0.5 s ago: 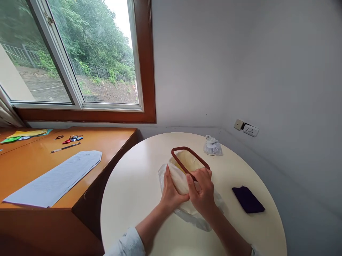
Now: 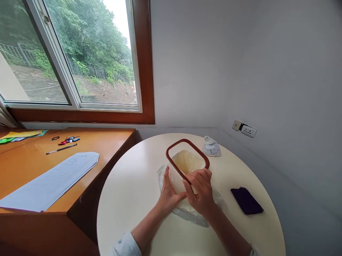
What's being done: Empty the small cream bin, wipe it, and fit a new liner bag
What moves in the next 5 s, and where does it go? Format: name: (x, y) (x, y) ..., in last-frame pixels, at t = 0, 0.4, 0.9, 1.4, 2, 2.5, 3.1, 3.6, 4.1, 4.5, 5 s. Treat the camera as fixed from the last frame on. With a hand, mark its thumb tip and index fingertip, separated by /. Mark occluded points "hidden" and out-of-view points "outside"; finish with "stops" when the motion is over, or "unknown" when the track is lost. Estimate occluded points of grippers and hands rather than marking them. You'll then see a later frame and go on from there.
brown square rim ring: (188, 161) (176, 160) (164, 168) (156, 156) (223, 148) (224, 171) stops
empty white liner bag: (182, 185) (189, 189) (189, 189) (189, 189) (189, 189) (189, 189) (187, 188) (184, 187) (186, 185) stops
left hand: (187, 193)/(168, 166) (144, 166)/(154, 165) (148, 169)/(152, 169) (144, 167)/(145, 171) (154, 167)/(154, 173) (164, 179)/(159, 180) (161, 168)/(158, 173) (159, 174)/(161, 165) (155, 174)/(159, 166) (154, 173)/(160, 165) (152, 172)/(158, 164)
right hand: (186, 180)/(184, 182) (179, 184)/(177, 182) (168, 189)/(165, 186) (183, 188)/(183, 179) (222, 173)/(224, 169) (222, 180)/(223, 181) (211, 182)/(209, 180) (209, 180)/(207, 183) (211, 177)/(211, 177) stops

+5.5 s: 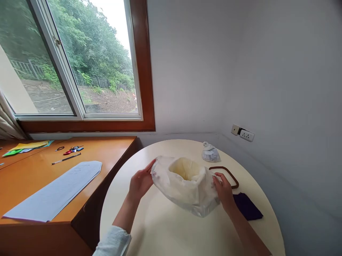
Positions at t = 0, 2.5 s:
small cream bin: (186, 180) (190, 195)
right hand: (213, 176)/(213, 175) (174, 169)/(173, 164)

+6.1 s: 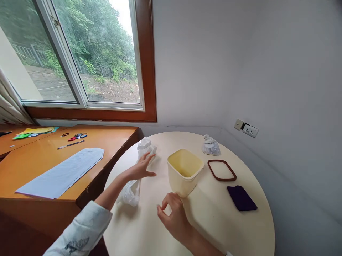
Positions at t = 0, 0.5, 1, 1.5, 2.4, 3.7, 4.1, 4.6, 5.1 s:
small cream bin: (185, 172) (185, 170) (184, 166) stops
white bag with paper scraps: (211, 146) (211, 146) (211, 146) (207, 145) (208, 146) (213, 184) (207, 207) (191, 202) (194, 207)
left hand: (155, 175)/(155, 154) (180, 186)/(174, 164) (175, 177)/(170, 169) (173, 178)/(168, 170) (172, 179)/(167, 169) (172, 181)/(164, 170) (205, 208)/(202, 194) (180, 190)/(175, 198) (185, 198)/(187, 186)
right hand: (162, 206)/(165, 210) (195, 188)/(196, 190) (200, 179)/(194, 177) (212, 142)/(208, 136) (211, 139)/(209, 138) (220, 163)/(221, 167) (204, 180)/(207, 185) (209, 177)/(210, 183) (197, 177)/(198, 181)

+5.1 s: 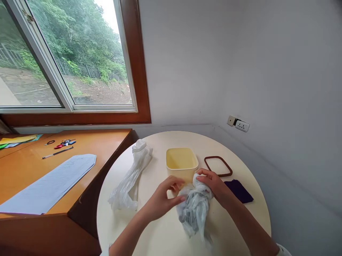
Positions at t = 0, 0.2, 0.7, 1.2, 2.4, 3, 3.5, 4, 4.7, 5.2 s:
white bag with paper scraps: (194, 207) (196, 209) (183, 210) (179, 207) (186, 200) (193, 180) (190, 181) (200, 180) (174, 199) (148, 159)
left hand: (186, 198)/(186, 186) (196, 213)/(199, 187) (183, 198)/(182, 203) (180, 194)/(182, 203) (170, 197)/(180, 208) (170, 187)/(173, 191) (167, 171)/(167, 176) (161, 167)/(161, 172) unknown
right hand: (196, 176)/(197, 180) (195, 176)/(194, 177) (209, 181)/(202, 177) (202, 194)/(194, 180) (234, 186)/(228, 182) (244, 172)/(248, 180) (249, 166)/(247, 164) (260, 163)/(265, 157) (194, 180)/(196, 186) (164, 202)/(166, 181)

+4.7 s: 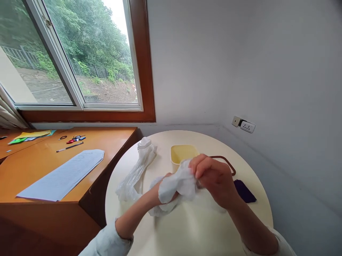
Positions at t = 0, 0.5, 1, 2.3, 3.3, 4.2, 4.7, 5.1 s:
white bag with paper scraps: (179, 188) (155, 154) (159, 129) (183, 171) (187, 170) (187, 178) (186, 165) (184, 170)
right hand: (198, 173)/(199, 177) (168, 194)/(171, 175) unknown

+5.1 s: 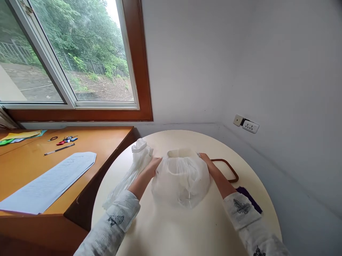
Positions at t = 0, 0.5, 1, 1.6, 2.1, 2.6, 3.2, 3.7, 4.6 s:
small cream bin: (181, 167) (181, 167) (183, 172) (183, 171) (185, 170) (185, 170) (185, 170) (185, 170) (177, 182)
white bag with paper scraps: (181, 178) (180, 183) (183, 186) (184, 182) (184, 181) (184, 181) (185, 179) (186, 179) (174, 199)
right hand: (195, 156)/(198, 160) (200, 154)/(200, 152) (188, 181)/(198, 156) (189, 193)/(190, 174) (204, 186)/(202, 167) (201, 178)/(208, 183) (201, 179)/(200, 179) (208, 175)/(206, 164) (208, 180)/(203, 172)

